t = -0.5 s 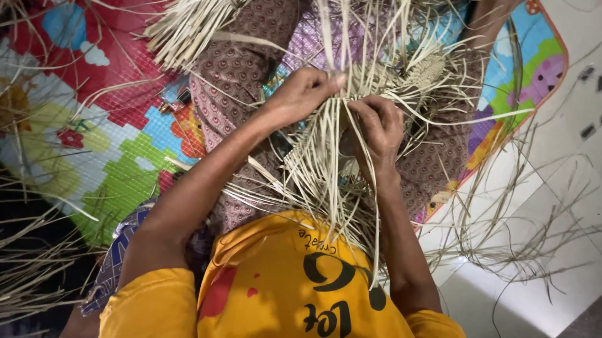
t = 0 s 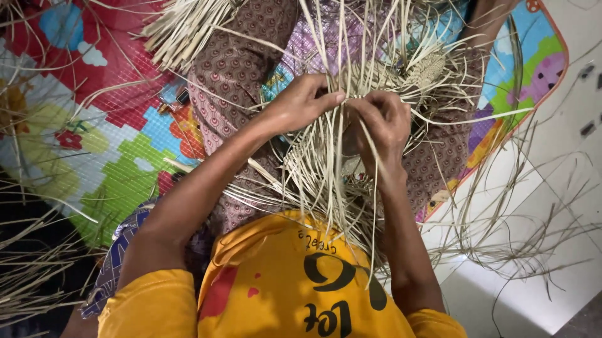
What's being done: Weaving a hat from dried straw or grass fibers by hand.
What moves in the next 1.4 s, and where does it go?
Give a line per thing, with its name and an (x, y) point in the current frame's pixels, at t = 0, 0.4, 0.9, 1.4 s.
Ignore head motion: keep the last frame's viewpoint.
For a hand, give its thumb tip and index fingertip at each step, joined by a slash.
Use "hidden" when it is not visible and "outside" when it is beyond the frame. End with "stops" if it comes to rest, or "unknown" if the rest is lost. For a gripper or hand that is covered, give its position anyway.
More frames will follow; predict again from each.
left hand: (340, 96)/(333, 104) (344, 104)/(342, 96) (345, 97)/(333, 106) (345, 95)/(320, 96)
right hand: (353, 102)/(351, 102) (351, 94)/(360, 82) (352, 106)/(348, 105) (338, 117)/(345, 118)

